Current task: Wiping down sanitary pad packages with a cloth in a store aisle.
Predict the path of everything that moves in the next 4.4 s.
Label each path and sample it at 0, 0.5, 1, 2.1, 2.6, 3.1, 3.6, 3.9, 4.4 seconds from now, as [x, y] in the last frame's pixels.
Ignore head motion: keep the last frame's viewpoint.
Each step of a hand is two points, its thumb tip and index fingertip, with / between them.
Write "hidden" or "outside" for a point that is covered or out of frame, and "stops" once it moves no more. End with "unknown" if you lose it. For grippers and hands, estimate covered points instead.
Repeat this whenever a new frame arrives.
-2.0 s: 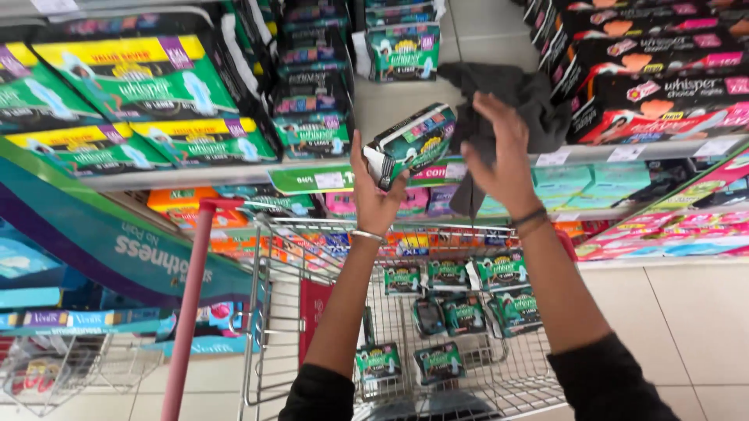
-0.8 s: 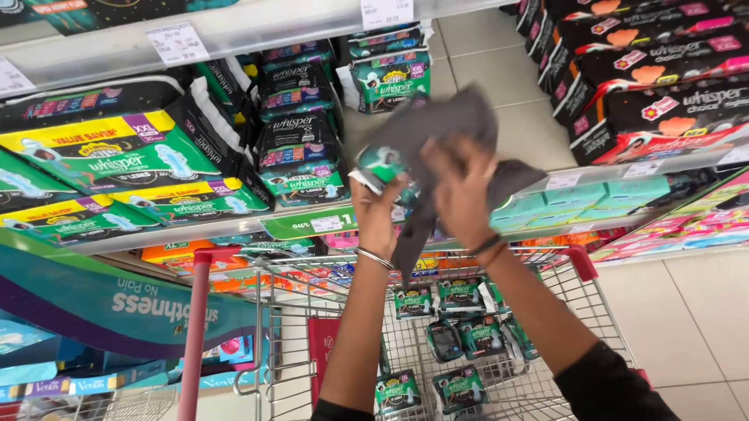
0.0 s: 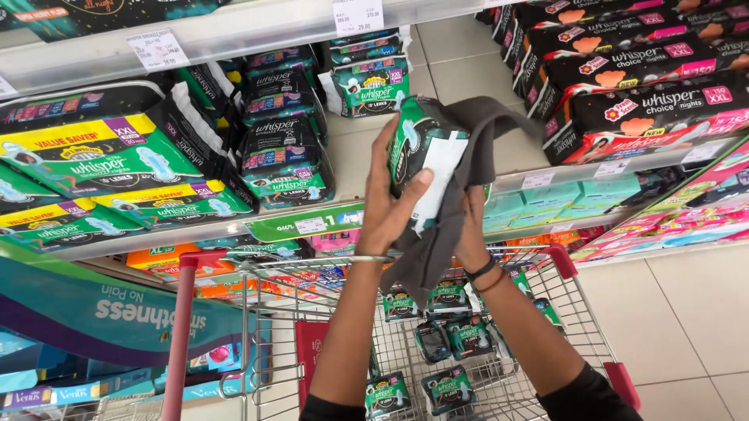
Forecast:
dark grey cloth: [462, 187] [432, 165] [422, 213] [513, 144] stops
green and black Whisper pad pack: [426, 158] [419, 217] [370, 166] [384, 113] [381, 106] stops
green and black Whisper pad pack: [373, 363] [373, 363] [373, 363] [373, 363] [373, 363] [373, 363] [366, 363] [362, 364] [356, 365]
left hand: [434, 174]/[399, 117] [411, 178]/[409, 155] [325, 159]/[364, 140] [386, 132]/[395, 99] [403, 139]/[374, 104] [406, 144]/[379, 107] [400, 244]/[390, 225] [370, 346]/[367, 338] [373, 377]/[343, 360]
right hand: [462, 189]/[465, 164] [438, 197]/[451, 160] [437, 240]/[416, 235] [408, 121]/[414, 93] [404, 113]/[415, 93] [406, 114]/[422, 86] [399, 220]/[402, 201] [388, 330]/[389, 319] [387, 395]/[388, 390]

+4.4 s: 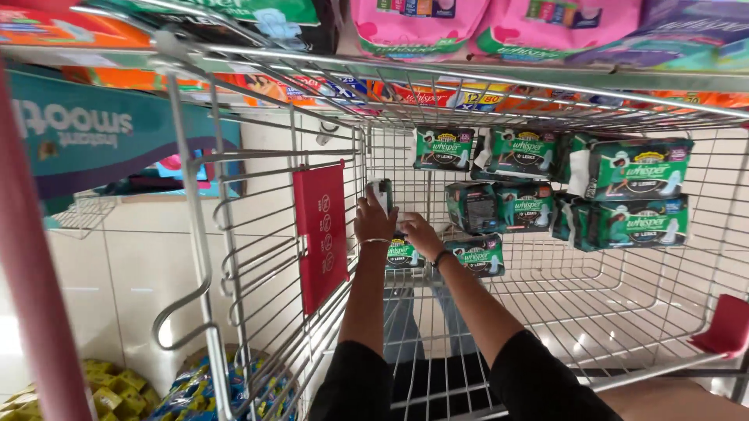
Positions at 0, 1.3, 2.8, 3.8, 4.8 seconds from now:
green and black Whisper pad pack: [380, 196] [641, 165] hidden hidden hidden
left hand: [397, 210]/[363, 185] [565, 180]/[548, 109] outside outside unknown
right hand: [404, 224]/[405, 218] [686, 173]/[703, 94] unknown

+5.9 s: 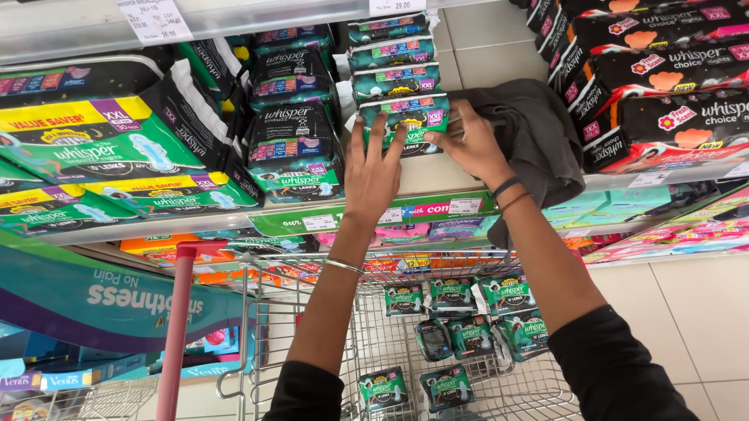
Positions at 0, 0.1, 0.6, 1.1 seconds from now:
green and black Whisper pad pack: [404, 124] [402, 124] [404, 124] [404, 150]
left hand: [388, 158]/[402, 125] [384, 157]/[400, 126] [394, 162]/[405, 128] [414, 249]/[410, 230]
right hand: [425, 137]/[441, 109] [422, 139]/[440, 108] [421, 145]/[446, 104] [431, 236]/[448, 210]

